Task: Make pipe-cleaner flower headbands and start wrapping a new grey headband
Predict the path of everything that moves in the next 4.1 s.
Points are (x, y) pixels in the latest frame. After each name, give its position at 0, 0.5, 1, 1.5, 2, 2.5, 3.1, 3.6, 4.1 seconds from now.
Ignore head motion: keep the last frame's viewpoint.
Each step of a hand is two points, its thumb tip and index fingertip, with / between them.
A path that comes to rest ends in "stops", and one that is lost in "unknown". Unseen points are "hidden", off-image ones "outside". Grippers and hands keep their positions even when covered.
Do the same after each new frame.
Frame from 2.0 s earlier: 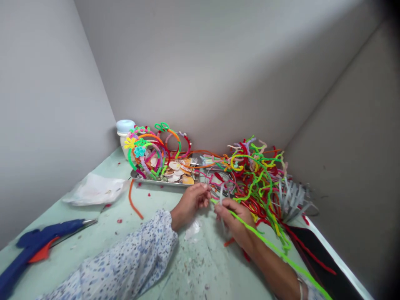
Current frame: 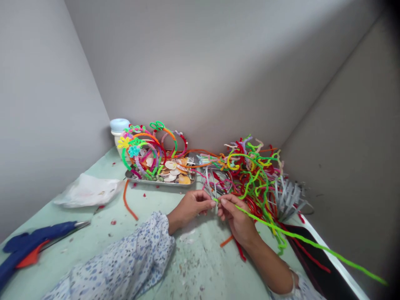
lime green pipe cleaner: (291, 235) (295, 231) (289, 222) (262, 249) (271, 244) (295, 237) (293, 237) (295, 232) (293, 237)
grey headband: (208, 183) (203, 181) (198, 180) (203, 181) (225, 179) (233, 181) (236, 184) (238, 189) (237, 192)
left hand: (217, 202)/(212, 205) (217, 204)/(215, 205) (215, 204)/(215, 208) (211, 209)/(214, 210) (219, 208)/(217, 210) (222, 206)/(219, 206) (221, 202)/(218, 204) (220, 203)/(219, 205) (216, 200)/(216, 202)
right hand: (223, 199)/(220, 200) (221, 199)/(219, 203) (217, 201)/(215, 197) (212, 205)/(211, 197) (221, 198)/(219, 199) (223, 195)/(224, 200) (221, 195)/(220, 201) stops

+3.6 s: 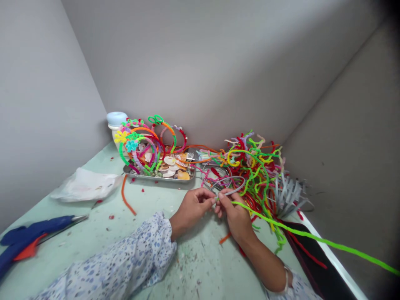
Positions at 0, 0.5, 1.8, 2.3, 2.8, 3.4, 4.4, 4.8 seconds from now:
lime green pipe cleaner: (294, 231) (292, 236) (291, 232) (291, 229) (291, 228) (291, 213) (293, 222) (293, 225)
grey headband: (238, 186) (236, 190) (235, 191) stops
left hand: (219, 200)/(217, 201) (215, 197)/(215, 199) (212, 198)/(213, 198) (212, 198)/(213, 197) (212, 199)/(213, 197) (209, 199)/(214, 198) (209, 192)/(211, 200) (213, 194)/(214, 205)
right hand: (221, 193)/(220, 194) (220, 192)/(219, 195) (218, 193)/(217, 198) (218, 194)/(217, 199) (218, 194)/(217, 200) (217, 195)/(215, 205) (218, 193)/(217, 202) (217, 194)/(215, 202)

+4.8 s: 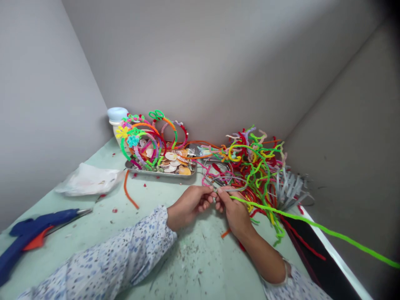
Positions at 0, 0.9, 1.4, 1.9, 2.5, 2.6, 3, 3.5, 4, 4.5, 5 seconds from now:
lime green pipe cleaner: (294, 217) (295, 215) (295, 212) (296, 200) (265, 224) (245, 229) (233, 235) (209, 233) (195, 133) (199, 140) (204, 149)
grey headband: (236, 187) (237, 187) (237, 187) (235, 182) (231, 180) (232, 178) (231, 180) (229, 182) (229, 181) stops
left hand: (214, 188)/(215, 198) (215, 193)/(216, 192) (215, 193)/(216, 192) (210, 191)/(211, 189) (210, 188)/(212, 189) (210, 188)/(212, 189) (213, 191)/(214, 192) stops

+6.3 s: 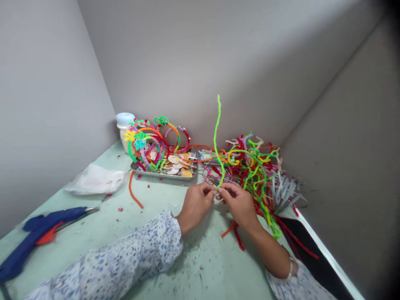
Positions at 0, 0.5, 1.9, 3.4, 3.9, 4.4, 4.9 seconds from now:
lime green pipe cleaner: (215, 141) (211, 139) (197, 161) (192, 166) stops

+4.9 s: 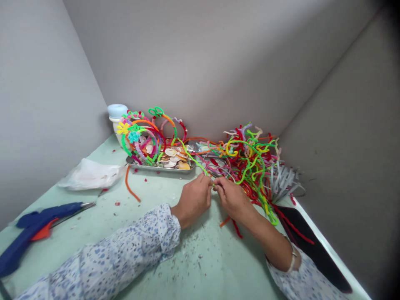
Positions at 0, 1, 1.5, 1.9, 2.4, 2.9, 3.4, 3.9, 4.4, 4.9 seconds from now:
lime green pipe cleaner: (191, 157) (202, 152) (219, 148) (218, 154) (215, 177) (217, 177) (214, 180) (210, 177) (209, 175) (213, 176)
grey headband: (224, 172) (224, 169) (226, 164) (224, 160) (225, 155) (227, 159) (229, 159) (227, 167) (221, 168) (217, 166)
left hand: (210, 187)/(212, 188) (213, 184)/(214, 184) (214, 184)/(218, 182) (214, 183)/(217, 182) (218, 183)/(221, 177) (215, 180)/(218, 179) (215, 182)/(218, 181) (217, 182)/(217, 186) (218, 178)/(218, 182) (219, 178)/(223, 179)
right hand: (218, 187)/(213, 187) (220, 184)/(216, 180) (222, 183)/(218, 179) (223, 181)/(220, 177) (226, 179)/(224, 175) (224, 182)/(220, 178) (223, 184)/(220, 183) (223, 187)/(220, 186) (226, 185)/(221, 183) (226, 179)/(221, 175)

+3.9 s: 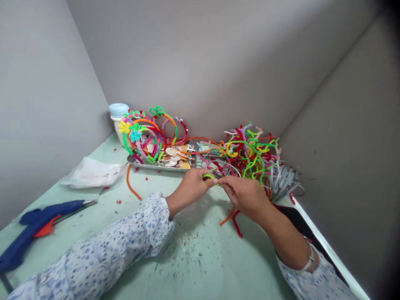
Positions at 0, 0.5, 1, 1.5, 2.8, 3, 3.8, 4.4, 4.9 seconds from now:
lime green pipe cleaner: (209, 176) (209, 174) (212, 174) (223, 176) (217, 203) (211, 193) stops
grey headband: (226, 165) (221, 166) (217, 164) (216, 168) (225, 155) (225, 162) (231, 175) stops
left hand: (217, 180)/(216, 184) (217, 176)/(218, 180) (218, 176)/(222, 177) (219, 180)/(224, 182) (218, 180)/(221, 182) (209, 175)/(211, 177) (212, 178)/(210, 185) stops
right hand: (223, 185)/(219, 184) (225, 183)/(221, 181) (225, 177)/(221, 173) (226, 176)/(222, 173) (225, 180)/(219, 175) (223, 181)/(218, 175) (220, 178)/(217, 178) stops

